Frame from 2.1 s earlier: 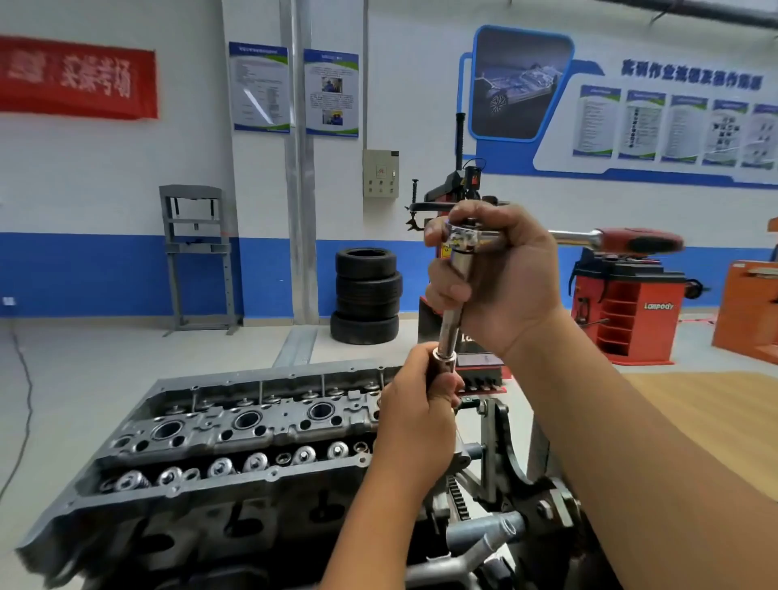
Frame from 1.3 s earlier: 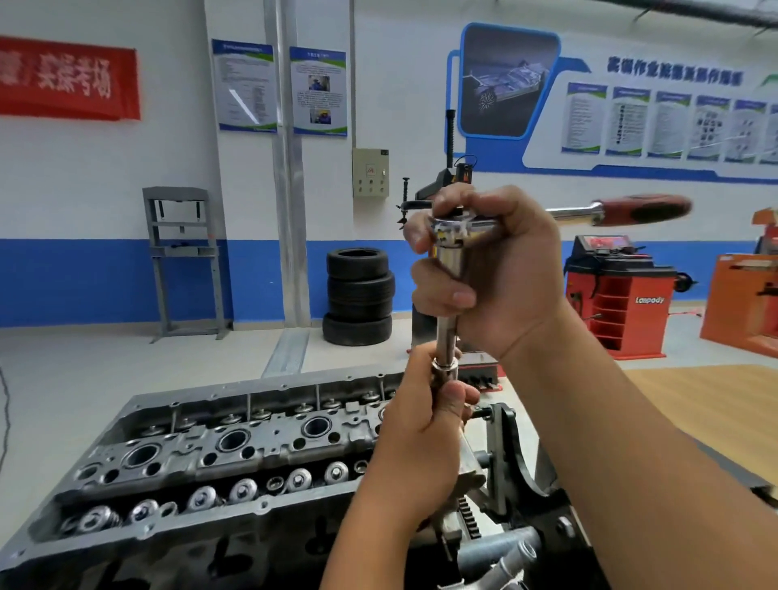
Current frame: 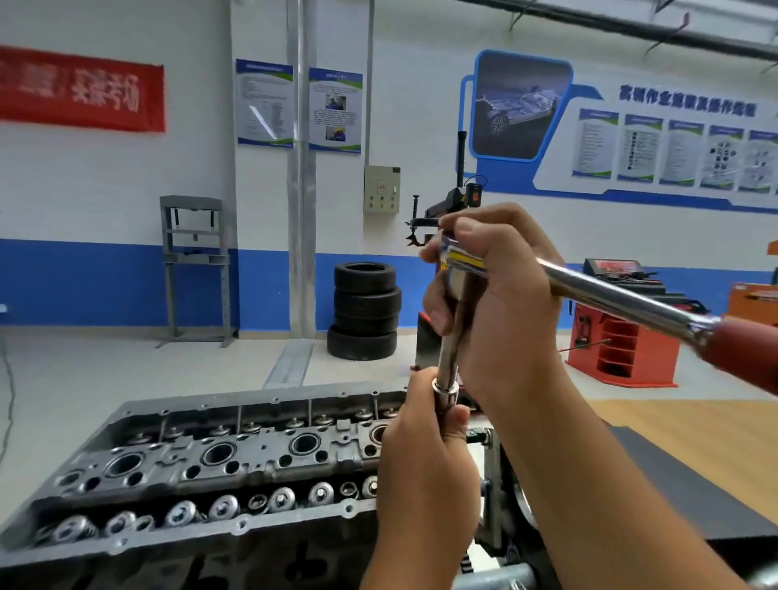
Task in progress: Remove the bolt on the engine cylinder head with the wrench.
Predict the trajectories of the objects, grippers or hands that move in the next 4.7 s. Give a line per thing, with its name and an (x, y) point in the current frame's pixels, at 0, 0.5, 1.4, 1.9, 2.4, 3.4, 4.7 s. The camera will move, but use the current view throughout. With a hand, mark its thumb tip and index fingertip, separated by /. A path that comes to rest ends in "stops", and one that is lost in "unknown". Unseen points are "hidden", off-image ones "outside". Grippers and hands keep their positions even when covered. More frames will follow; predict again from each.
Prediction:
red-handled ratchet wrench with socket extension: (574, 286) (568, 275) (575, 275) (578, 274) (578, 268) (593, 265) (577, 246)
left hand: (452, 405)/(467, 390) (440, 411)/(464, 398) (441, 402)/(466, 408) (443, 404)/(464, 426) (443, 408)/(462, 417) (444, 420)/(458, 412) (453, 417)/(458, 409)
right hand: (456, 238)/(443, 244) (458, 232)/(451, 241) (474, 231)/(457, 239) (473, 229)/(458, 238) (474, 233)/(456, 236) (477, 235)/(462, 237) (473, 226)/(455, 228)

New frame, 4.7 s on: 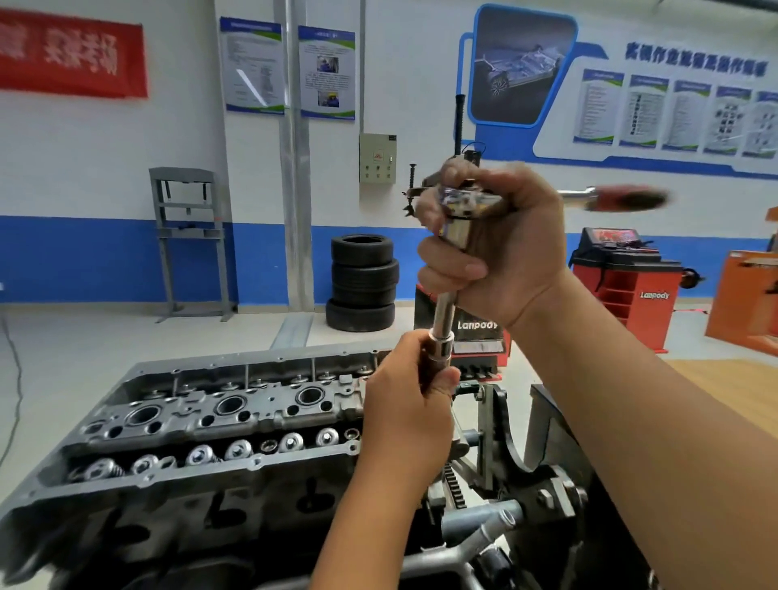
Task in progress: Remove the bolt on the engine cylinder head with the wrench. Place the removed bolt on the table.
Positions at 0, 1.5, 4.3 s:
red-handled ratchet wrench with socket extension: (566, 198) (550, 220) hidden
left hand: (448, 368)/(453, 359) (447, 382)/(441, 369) unknown
right hand: (468, 180)/(450, 182) (440, 184)/(430, 189) unknown

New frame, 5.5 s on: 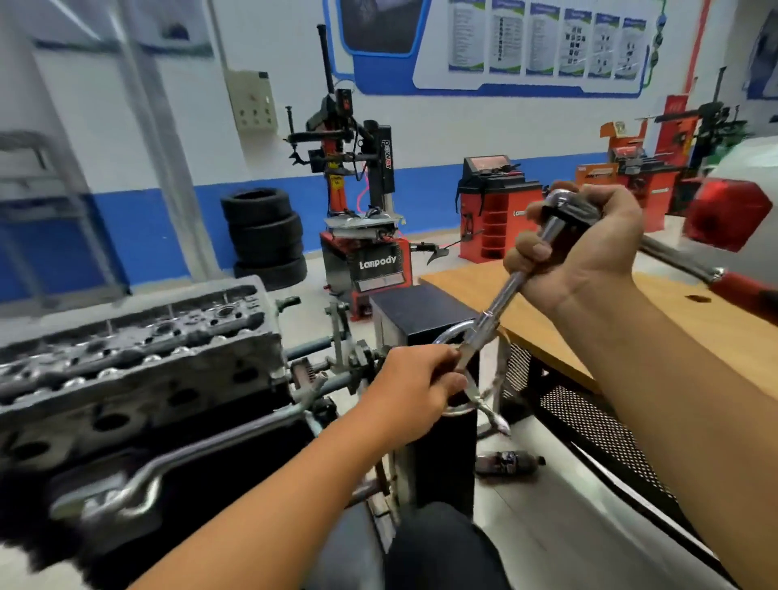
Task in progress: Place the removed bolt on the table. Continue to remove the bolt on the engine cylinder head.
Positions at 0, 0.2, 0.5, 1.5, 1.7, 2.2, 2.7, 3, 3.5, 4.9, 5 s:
red-handled ratchet wrench with socket extension: (650, 247) (448, 220) (271, 163) (225, 191) (223, 191) (188, 192) (180, 189) (191, 196) (162, 202) (180, 191) (183, 192)
left hand: (459, 375)/(460, 382) (309, 352)/(303, 357) (185, 314)/(180, 302) (184, 323)/(184, 325) (186, 327)/(186, 326) (97, 217)/(149, 230) (137, 180)/(141, 193) (144, 176)/(153, 198) (139, 183)/(146, 200) (141, 174)/(170, 202) (142, 176)/(175, 201)
right hand: (568, 194)/(549, 195) (375, 167)/(347, 169) (173, 118)/(152, 128) (131, 181)/(110, 187) (134, 188)/(100, 197) (107, 183)/(84, 191) (163, 187)/(179, 217) (179, 142)/(229, 189) (169, 187)/(222, 225) (131, 192)/(222, 211) (133, 192)/(221, 210)

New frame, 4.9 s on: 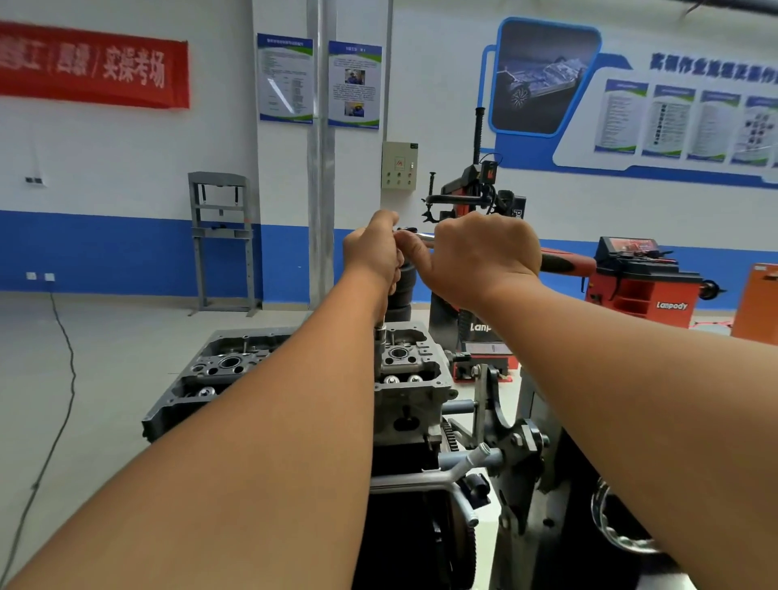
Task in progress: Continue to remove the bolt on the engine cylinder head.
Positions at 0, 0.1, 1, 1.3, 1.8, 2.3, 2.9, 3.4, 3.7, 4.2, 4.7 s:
red-handled ratchet wrench with socket extension: (425, 238) (426, 239) (428, 238) (429, 238) (425, 237) (430, 237) (405, 232) (446, 245) (442, 254) (431, 243) (443, 246)
left hand: (391, 219)/(406, 246) (392, 220)/(408, 246) (391, 212)/(399, 240) (391, 213)/(396, 239) (397, 210)/(399, 238) (438, 251)/(431, 251) (413, 253)/(407, 258) (408, 215)/(424, 254) (394, 217)/(414, 263) (401, 221)/(405, 259) (396, 215)/(412, 255)
right hand: (396, 234)/(463, 262) (396, 235)/(462, 261) (401, 240)/(463, 257) (402, 242)/(459, 256) (402, 250)/(456, 249) (436, 237)/(447, 245) (404, 222)/(413, 234) (459, 250)/(470, 259) (433, 270)/(471, 284) (452, 224)/(465, 253) (431, 251)/(413, 260)

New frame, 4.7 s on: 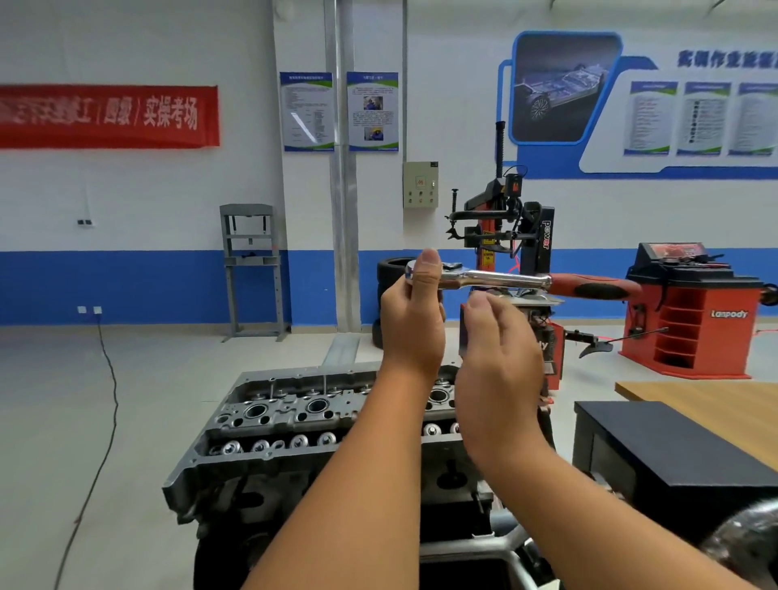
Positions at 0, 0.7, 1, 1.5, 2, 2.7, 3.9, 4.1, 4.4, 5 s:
red-handled ratchet wrench with socket extension: (486, 280) (468, 250) (434, 266) (488, 251) (487, 270) (474, 292) (489, 264) (493, 276) (495, 268) (496, 267)
left hand: (431, 248)/(450, 290) (395, 281)/(434, 294) (416, 285)/(446, 294) (418, 290)/(443, 332) (406, 324)/(432, 367) (414, 319)/(423, 377) (424, 326)/(423, 385) (427, 328)/(427, 387) (429, 324)/(425, 385) (432, 328)/(432, 381)
right hand: (476, 290)/(455, 299) (418, 257)/(403, 261) (422, 258)/(398, 263) (428, 260)/(415, 253) (421, 237)/(407, 255) (381, 270)/(390, 274) (406, 274)/(398, 272) (417, 268)/(415, 268) (417, 271)/(410, 268) (424, 267)/(416, 265)

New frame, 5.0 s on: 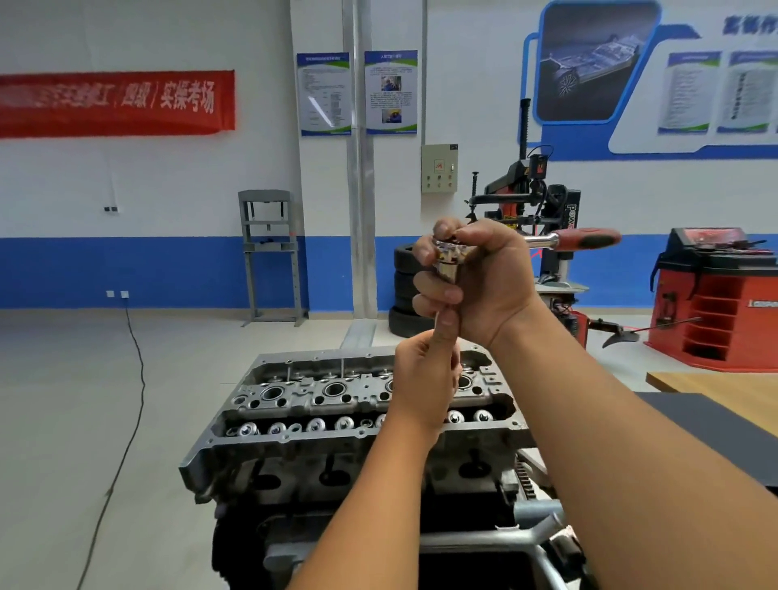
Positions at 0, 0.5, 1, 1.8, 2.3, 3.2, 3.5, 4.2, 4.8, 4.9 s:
red-handled ratchet wrench with socket extension: (532, 242) (531, 245) (532, 246) (499, 283) (516, 262) (511, 269) (530, 257) (499, 271) (497, 249) (508, 234)
left hand: (458, 309)/(457, 366) (455, 305)/(449, 371) (458, 332)/(456, 370) (451, 345)/(462, 352) (455, 350)/(460, 357) (445, 363)/(449, 362) (452, 368)/(452, 358) stops
right hand: (451, 242)/(442, 240) (452, 243)/(444, 240) (450, 240)/(444, 240) (411, 253)/(415, 253) (421, 254)/(420, 250) (419, 252)/(418, 247) (438, 243)/(439, 243) (407, 253)/(409, 249) (402, 249)/(399, 249) (416, 236)/(415, 243)

